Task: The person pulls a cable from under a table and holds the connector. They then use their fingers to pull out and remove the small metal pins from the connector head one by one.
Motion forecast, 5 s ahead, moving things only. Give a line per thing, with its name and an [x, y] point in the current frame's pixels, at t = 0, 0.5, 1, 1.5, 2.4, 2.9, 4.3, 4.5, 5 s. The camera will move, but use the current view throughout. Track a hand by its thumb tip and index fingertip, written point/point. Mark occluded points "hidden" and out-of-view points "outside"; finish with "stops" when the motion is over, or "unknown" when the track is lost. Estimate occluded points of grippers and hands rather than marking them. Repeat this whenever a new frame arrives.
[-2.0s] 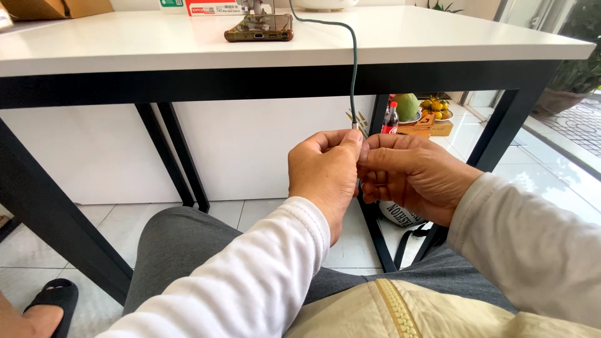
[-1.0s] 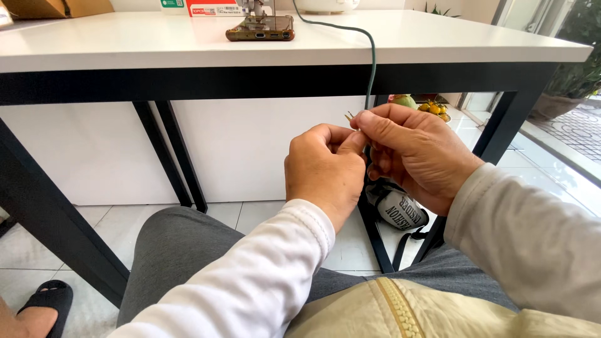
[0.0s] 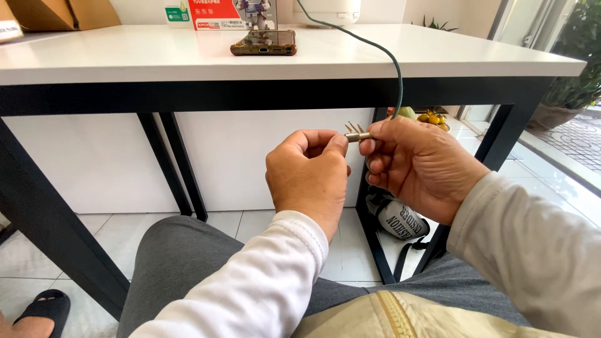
green cable with metal connector: [399, 75] [399, 71] [391, 78] [389, 81] [380, 74] stops
left hand: [340, 139]/[343, 143] [350, 136]/[350, 143] [359, 137]/[362, 151] [364, 139]/[352, 146] [361, 148]/[362, 156] [355, 139]/[364, 154] [349, 138]/[353, 151] [351, 136]/[354, 151] [352, 140]/[356, 158]
right hand: [376, 126]/[380, 133] [377, 120]/[380, 129] [380, 117]/[363, 129] [375, 122]/[359, 134] [377, 87]/[371, 99] [379, 85]/[369, 101] [361, 117]/[353, 134] [361, 118]/[355, 135] [368, 114]/[357, 133]

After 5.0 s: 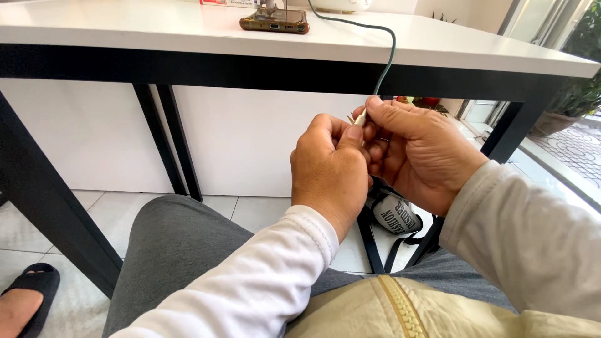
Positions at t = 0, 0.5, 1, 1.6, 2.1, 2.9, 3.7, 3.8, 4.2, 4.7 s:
green cable with metal connector: [392, 56] [387, 61] [386, 61] [383, 63] [382, 63] [378, 62] stops
bunch of thin metal pins: [351, 118] [356, 112] stops
left hand: [359, 123]/[362, 143] [360, 127]/[355, 148] [355, 127]/[354, 149] [355, 129]/[352, 154] [356, 135]/[353, 155] [353, 138]/[355, 158] stops
right hand: [377, 97]/[365, 117] [368, 120]/[371, 120] [370, 112]/[358, 124] [369, 112]/[358, 126] [370, 114]/[361, 126] [369, 116]/[360, 128] [366, 118]/[359, 131] stops

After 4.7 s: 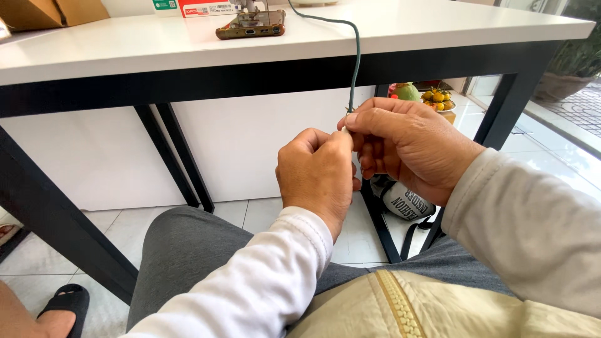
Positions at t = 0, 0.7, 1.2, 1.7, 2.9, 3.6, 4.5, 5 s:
left hand: [345, 138]/[347, 158] [345, 138]/[347, 158] [343, 138]/[346, 159] [342, 140]/[348, 152] [354, 123]/[331, 122] [350, 127]/[329, 118] stops
right hand: [353, 114]/[350, 129] [351, 114]/[349, 129] [350, 115]/[349, 131] [353, 113]/[351, 129] [365, 99]/[354, 111] [364, 101]/[354, 113] stops

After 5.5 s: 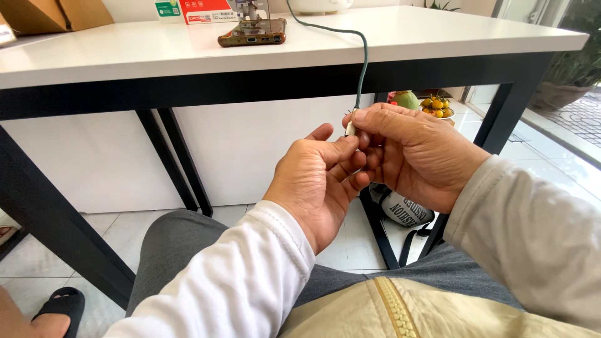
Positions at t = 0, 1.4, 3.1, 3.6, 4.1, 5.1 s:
green cable with metal connector: [365, 64] [369, 58] [388, 61] [392, 52] [397, 46] [382, 61]
bunch of thin metal pins: [350, 113] [348, 114] [352, 131] [360, 121] [360, 120] [350, 123]
left hand: [348, 137]/[330, 127] [348, 136]/[333, 125] [298, 23]/[295, 48] unknown
right hand: [365, 111]/[352, 123] [362, 113]/[353, 125] [371, 98]/[364, 113] [372, 93]/[361, 104] [375, 91]/[364, 104] [373, 104]/[361, 114]

